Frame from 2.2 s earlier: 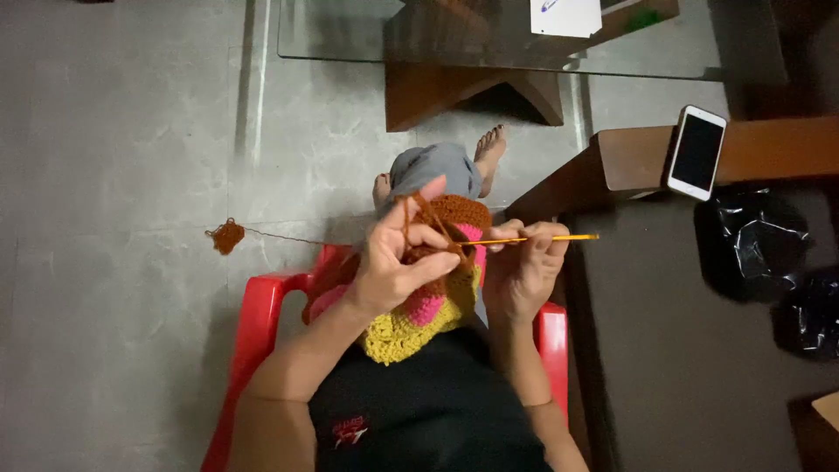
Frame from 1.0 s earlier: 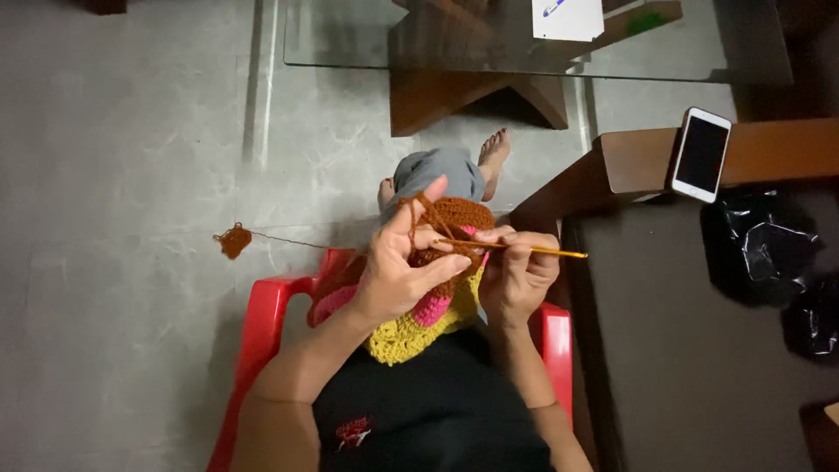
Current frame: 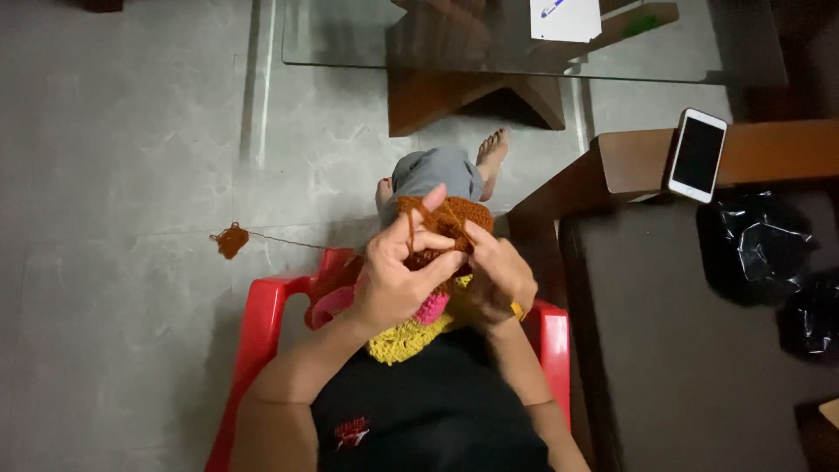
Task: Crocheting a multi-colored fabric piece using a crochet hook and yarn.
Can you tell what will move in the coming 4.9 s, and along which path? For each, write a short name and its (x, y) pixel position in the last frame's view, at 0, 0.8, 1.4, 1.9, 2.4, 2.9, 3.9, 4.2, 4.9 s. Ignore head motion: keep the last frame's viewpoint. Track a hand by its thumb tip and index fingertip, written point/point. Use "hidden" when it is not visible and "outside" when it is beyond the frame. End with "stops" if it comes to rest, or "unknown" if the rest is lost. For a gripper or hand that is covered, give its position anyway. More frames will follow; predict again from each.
gold crochet hook: (484, 262) (511, 272) (513, 243) (513, 235) (519, 239) (506, 240) (502, 274) (513, 264) (518, 256)
left hand: (459, 257)/(444, 191) (435, 266)/(439, 209) (461, 266)/(463, 221) (416, 213)/(418, 256) (452, 261)/(418, 160) (440, 249)/(403, 162) (444, 262)/(431, 193) (449, 262)/(446, 210) (453, 296)/(429, 163)
right hand: (472, 255)/(471, 251) (519, 283)/(508, 270) (532, 243)/(514, 239) (534, 228)/(519, 230) (530, 229)/(522, 232) (511, 237)/(504, 235) (499, 285)/(480, 266) (530, 275)/(510, 264) (539, 254)/(526, 253)

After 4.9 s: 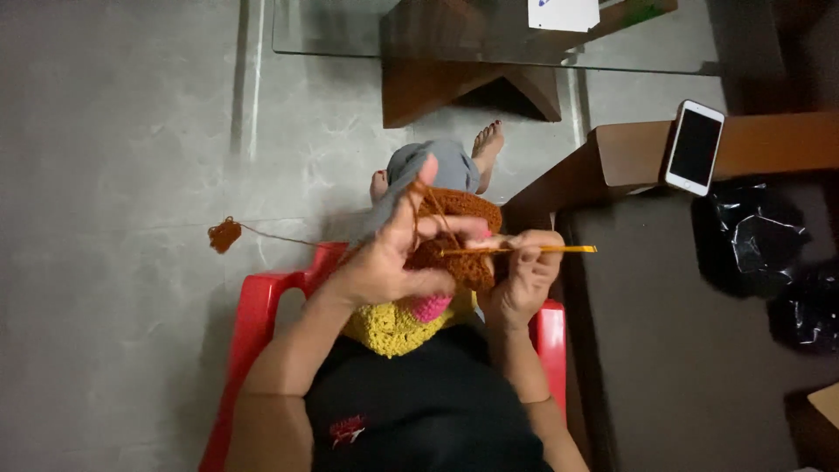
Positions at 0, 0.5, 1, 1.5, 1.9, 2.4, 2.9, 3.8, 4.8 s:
gold crochet hook: (519, 250) (479, 257) (521, 258) (517, 271) (534, 271) (522, 235) (526, 236) (511, 254) (486, 272)
left hand: (455, 292)/(429, 156) (463, 263)/(420, 161) (463, 269)/(452, 193) (451, 270)/(447, 186) (430, 266)/(448, 211) (429, 225)/(430, 224) (471, 263)/(431, 153) (433, 246)/(427, 183) (429, 250)/(414, 182)
right hand: (541, 248)/(526, 247) (471, 274)/(465, 260) (543, 267)/(522, 260) (511, 279)/(495, 261) (557, 278)/(531, 269) (542, 232)/(526, 232) (541, 233)/(533, 234) (524, 254)/(511, 246) (488, 293)/(479, 278)

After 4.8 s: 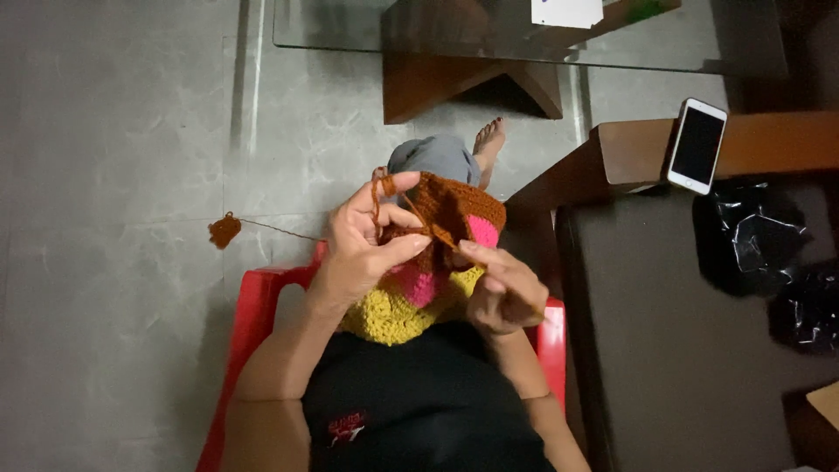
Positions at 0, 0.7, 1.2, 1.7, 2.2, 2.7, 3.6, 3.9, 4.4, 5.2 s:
gold crochet hook: (485, 269) (513, 247) (513, 248) (464, 257) (526, 274) (523, 265) (517, 237) (517, 235) (467, 221) (522, 232)
brown, pink and yellow crocheted piece: (419, 270) (427, 270) (424, 280) (426, 280) (424, 276) (423, 279) (420, 272) (420, 276) (407, 272) (440, 269)
left hand: (428, 246)/(413, 178) (433, 245)/(424, 207) (468, 274)/(450, 164) (453, 259)/(433, 176) (430, 260)/(442, 202) (443, 275)/(455, 214) (402, 198)/(387, 203) (412, 286)/(417, 141) (369, 221)/(353, 246) (486, 235)/(464, 150)
right hand: (487, 290)/(477, 275) (518, 247)/(513, 245) (535, 245)/(524, 242) (445, 262)/(456, 259) (534, 282)/(517, 271) (539, 271)/(521, 265) (534, 224)/(518, 234) (535, 226)/(520, 232) (478, 207)/(471, 206) (540, 231)/(534, 229)

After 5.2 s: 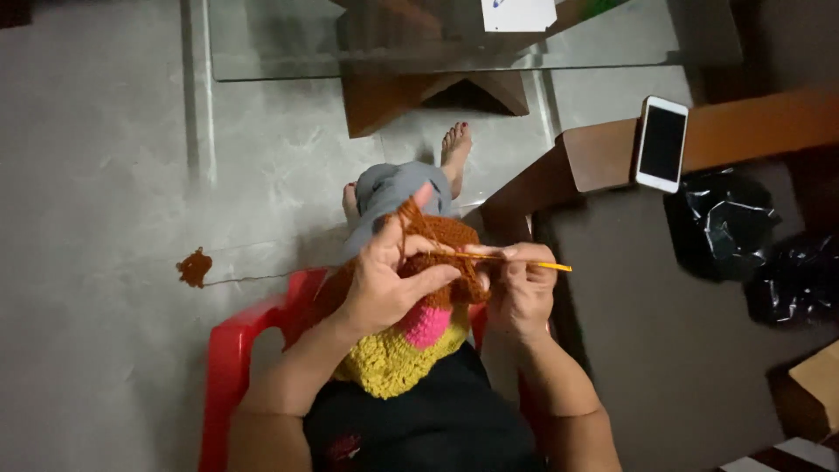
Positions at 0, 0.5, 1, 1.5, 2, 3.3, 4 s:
gold crochet hook: (498, 260) (505, 280) (510, 283) (507, 305) (531, 305) (519, 282) (516, 288)
left hand: (460, 276)/(427, 189) (467, 294)/(454, 216) (459, 305)/(457, 217) (448, 317)/(453, 228) (434, 309)/(451, 238) (443, 296)/(443, 263) (446, 296)/(445, 264)
right hand: (516, 259)/(509, 254) (510, 278)/(506, 279) (522, 285)/(515, 281) (510, 314)/(503, 311) (542, 310)/(530, 304) (538, 283)/(523, 276) (524, 293)/(512, 286)

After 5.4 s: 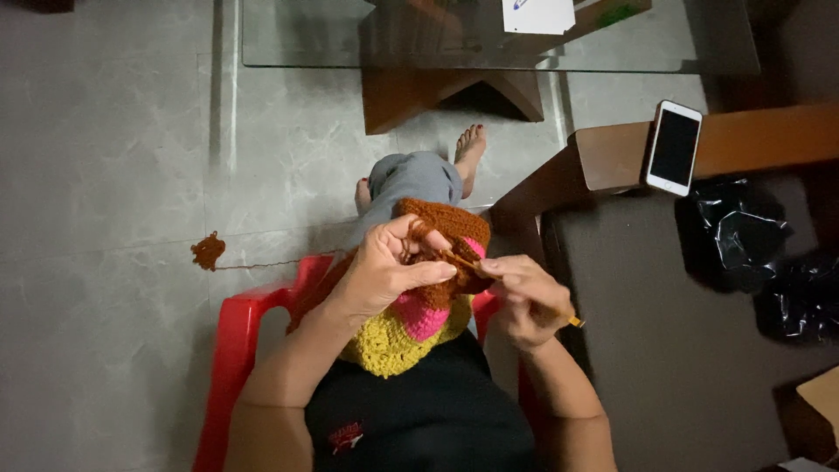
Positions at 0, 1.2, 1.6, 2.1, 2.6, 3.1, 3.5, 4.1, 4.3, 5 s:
gold crochet hook: (511, 287) (498, 257) (499, 248) (498, 243) (490, 250) (496, 259) (494, 257) (468, 253) (473, 251) (519, 265)
left hand: (453, 273)/(446, 245) (426, 216)/(423, 227) (432, 255)/(405, 154) (460, 258)/(391, 154) (405, 220)/(381, 247) (412, 209)/(406, 218) (452, 296)/(427, 181) (442, 265)/(421, 183) (445, 268)/(430, 181) (431, 272)/(428, 209)
right hand: (513, 298)/(504, 283) (521, 247)/(498, 246) (522, 235)/(502, 235) (507, 243)/(491, 236) (512, 240)/(494, 242) (516, 247)/(496, 247) (521, 257)/(500, 252) (461, 261)/(451, 250) (485, 256)/(470, 247) (533, 272)/(509, 261)

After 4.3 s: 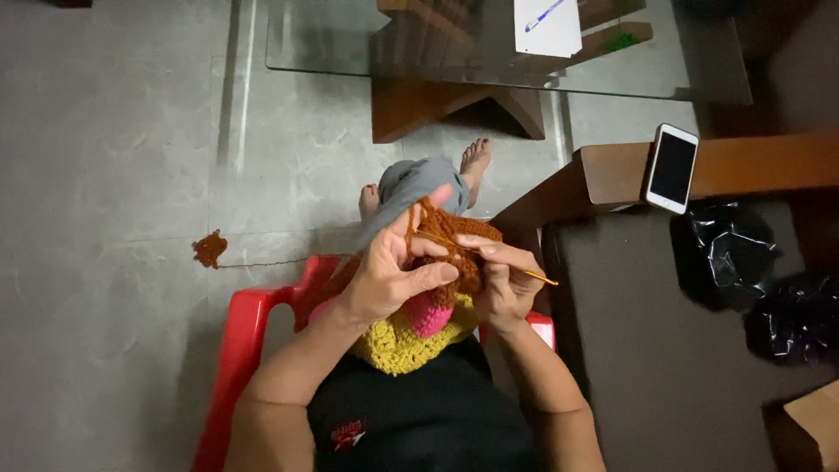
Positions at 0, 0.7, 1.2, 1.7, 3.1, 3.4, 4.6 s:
gold crochet hook: (485, 257) (531, 271) (526, 278) (518, 287) (502, 259) (507, 238) hidden
brown, pink and yellow crocheted piece: (422, 299) (426, 298) (426, 299) (426, 299) (424, 300) (425, 296) (374, 263)
left hand: (460, 271)/(447, 189) (446, 274)/(445, 214) (450, 281)/(456, 218) (435, 275)/(445, 223) (468, 270)/(462, 217) (464, 276)/(463, 212) (167, 56)/(128, 91)
right hand: (497, 262)/(481, 253) (545, 278)/(521, 268) (550, 291)/(522, 277) (540, 298)/(516, 288) (522, 256)/(503, 253) (530, 232)/(509, 235) (540, 298)/(539, 274)

